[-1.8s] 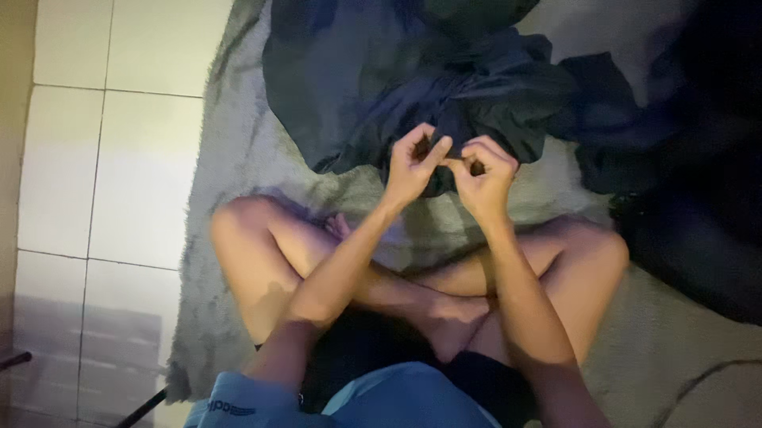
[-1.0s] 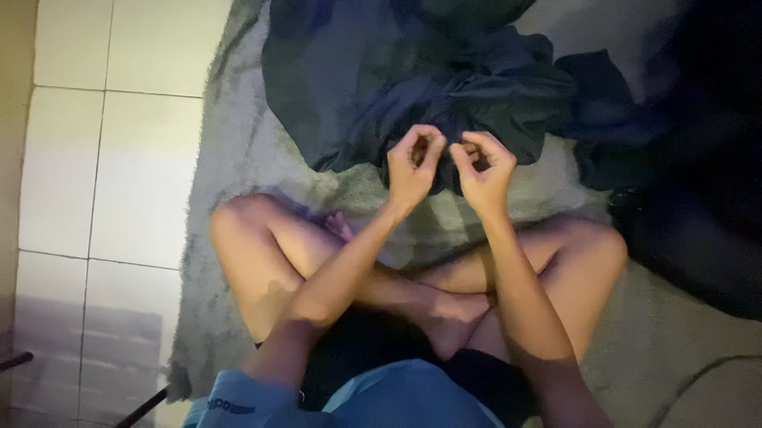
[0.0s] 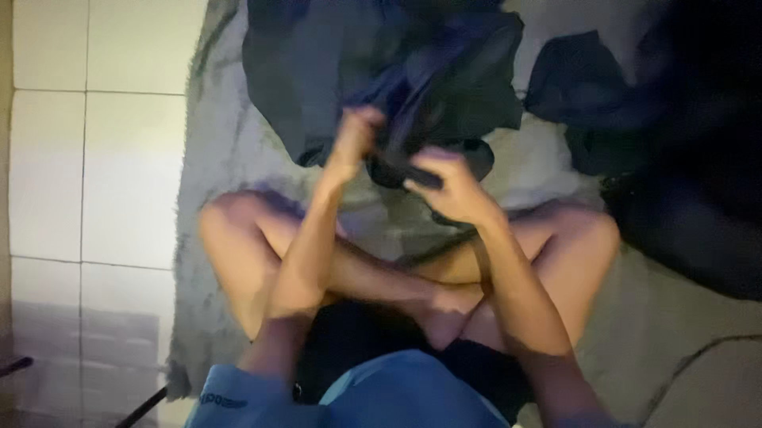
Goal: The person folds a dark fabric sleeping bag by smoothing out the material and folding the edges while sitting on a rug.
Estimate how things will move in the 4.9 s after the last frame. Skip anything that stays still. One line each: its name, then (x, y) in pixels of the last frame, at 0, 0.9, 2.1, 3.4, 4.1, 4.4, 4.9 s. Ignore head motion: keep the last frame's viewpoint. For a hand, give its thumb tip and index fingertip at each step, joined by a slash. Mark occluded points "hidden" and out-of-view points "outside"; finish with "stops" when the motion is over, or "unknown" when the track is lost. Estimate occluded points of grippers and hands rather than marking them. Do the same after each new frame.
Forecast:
dark navy sleeping bag with green lining: (387, 89) (370, 114) (387, 98) (429, 159) (423, 165) (421, 164) (417, 156)
left hand: (377, 139)/(382, 129) (387, 137)/(300, 58) (312, 110)/(233, 61) (399, 191)/(385, 174) (414, 162)/(376, 162) (440, 117)/(437, 78) (346, 94)/(327, 98)
right hand: (405, 184)/(406, 176) (345, 258)/(337, 237) (405, 167)/(434, 87) (460, 154)/(498, 69) (433, 159)/(441, 102) (442, 190)/(427, 175) (467, 127)/(489, 127)

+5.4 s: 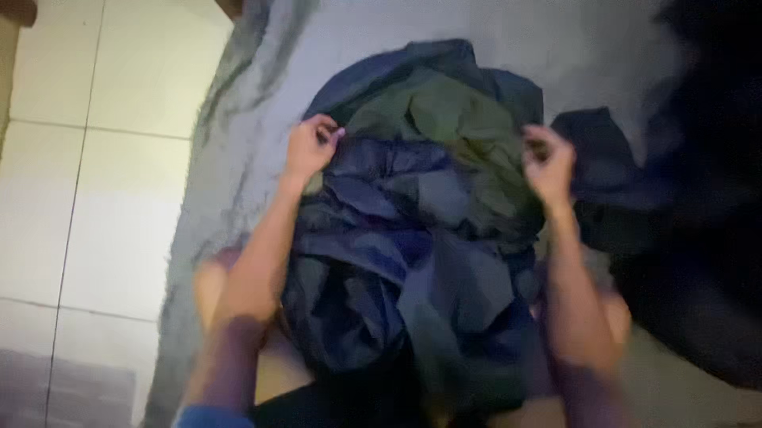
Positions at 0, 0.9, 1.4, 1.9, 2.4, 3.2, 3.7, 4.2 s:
dark navy sleeping bag with green lining: (423, 220) (429, 194) (426, 198) (427, 192) (428, 192) (430, 200) stops
left hand: (342, 131)/(336, 129) (326, 90)/(335, 85) (348, 112)/(346, 89) (331, 101)/(338, 98) (351, 127)/(341, 128) (370, 133)/(356, 78) (386, 136)/(368, 72) (389, 125)/(378, 71)
right hand: (529, 153)/(524, 128) (547, 117)/(574, 87) (531, 132)/(531, 114) (549, 138)/(555, 132) (551, 101)/(563, 89) (556, 38)/(560, 35) (464, 130)/(487, 80) (481, 107)/(516, 59)

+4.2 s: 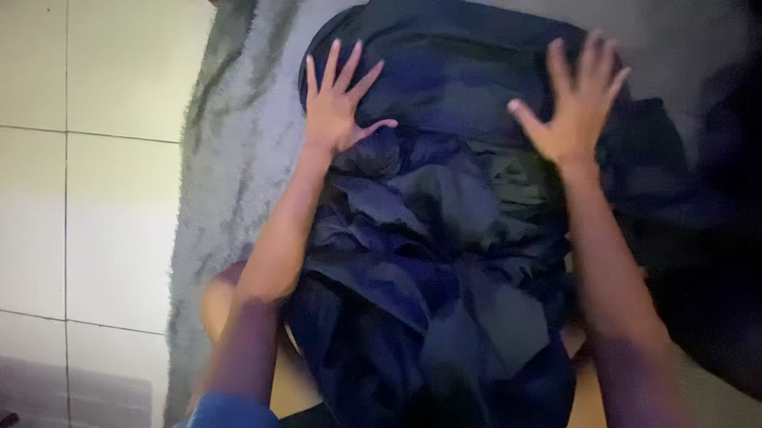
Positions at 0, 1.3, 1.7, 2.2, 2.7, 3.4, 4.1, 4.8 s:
dark navy sleeping bag with green lining: (441, 208) (442, 221) (437, 209) (437, 213) (443, 215) (444, 221) (440, 240) (437, 214)
left hand: (399, 124)/(384, 61) (341, 177)/(348, 154) (286, 111)/(276, 81) (339, 137)/(328, 112) (336, 97)/(353, 136) (332, 94)/(313, 78) (352, 254)/(335, 246) (319, 111)/(298, 100)
right hand: (508, 101)/(555, 42) (567, 214)/(552, 172) (624, 155)/(613, 131) (550, 159)/(552, 141) (534, 151)/(567, 172) (605, 122)/(625, 145) (512, 266)/(504, 252) (543, 141)/(555, 136)

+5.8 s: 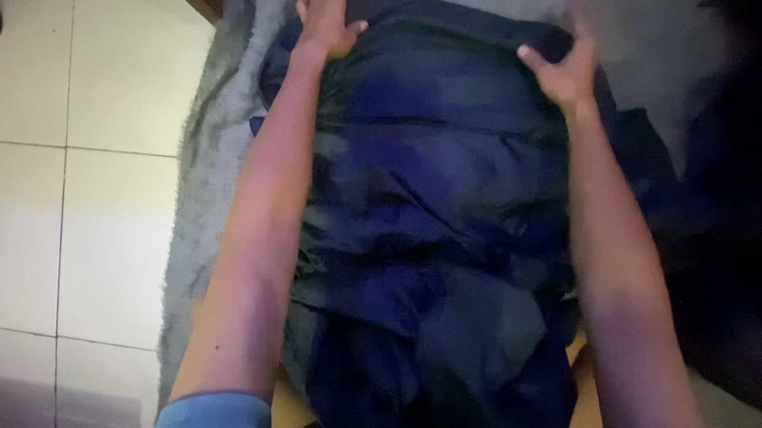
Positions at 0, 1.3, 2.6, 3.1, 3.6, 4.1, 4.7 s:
dark navy sleeping bag with green lining: (435, 208) (436, 226) (433, 238) (428, 242) (416, 234) stops
left hand: (371, 25)/outside (317, 70)/(319, 73) (326, 104)/(321, 96) (316, 124)/(323, 104) (291, 130)/(288, 100) (288, 127)/(279, 111) (270, 87)/(269, 80)
right hand: (523, 50)/(560, 13) (550, 83)/(546, 83) (532, 127)/(537, 120) (457, 112)/(487, 81) (340, 120)/(347, 99) (309, 102)/(319, 86) (323, 102)/(322, 98)

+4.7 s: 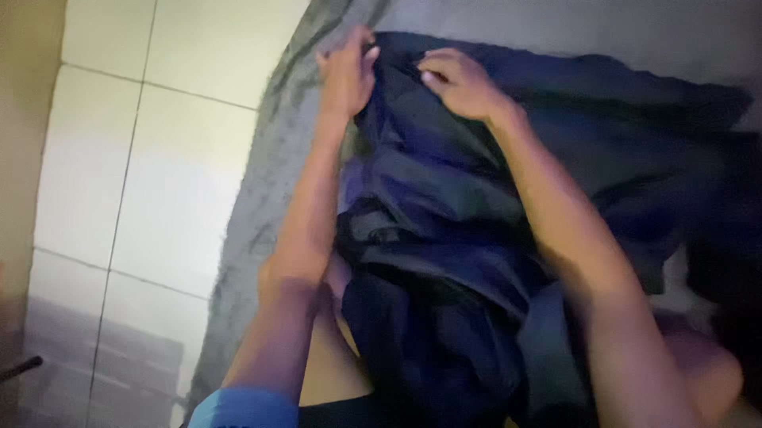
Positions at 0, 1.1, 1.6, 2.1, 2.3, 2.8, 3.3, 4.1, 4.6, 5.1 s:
dark navy sleeping bag with green lining: (494, 226) (494, 227) (512, 223) (516, 235) (513, 232) (523, 233) (514, 232) (501, 229) (505, 214) (525, 181)
left hand: (369, 49)/(371, 42) (370, 27)/(373, 27) (405, 42)/(430, 23) (536, 56)/(518, 64) (530, 34)/(511, 41) (715, 117)/(693, 97) (711, 111)/(679, 114) (394, 74)/(399, 40) (360, 5)/(333, 23) outside
right hand: (421, 74)/(416, 70) (542, 78)/(568, 56) (592, 85)/(611, 62) (639, 91)/(637, 96) (680, 106)/(698, 111) (748, 107)/(734, 119) (733, 100)/(727, 126) (679, 107)/(666, 111) (717, 97)/(726, 82) (737, 31)/outside

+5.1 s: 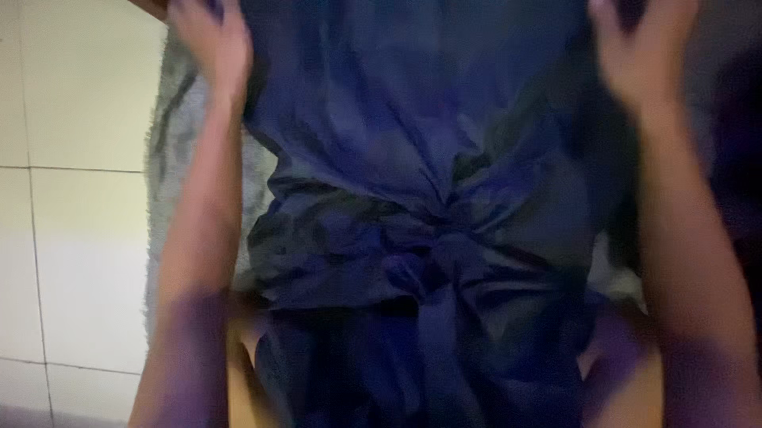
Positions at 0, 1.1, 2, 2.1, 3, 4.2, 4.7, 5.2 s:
dark navy sleeping bag with green lining: (429, 196) (434, 191) (439, 199) (441, 202) (442, 185) (429, 197) (445, 185) (429, 193)
left hand: outside (290, 144)/(292, 144) (242, 137)/(225, 147) (251, 135)/(209, 115) (335, 168)/(294, 103) (238, 159)/(200, 163) (256, 202)/(256, 192) (248, 214)/(214, 206)
right hand: (597, 2)/outside (581, 147)/(590, 148) (626, 156)/(715, 126) (580, 140)/(665, 95) (495, 165)/(521, 101) (547, 188)/(559, 149) (515, 252)/(513, 212) (528, 268)/(499, 248)

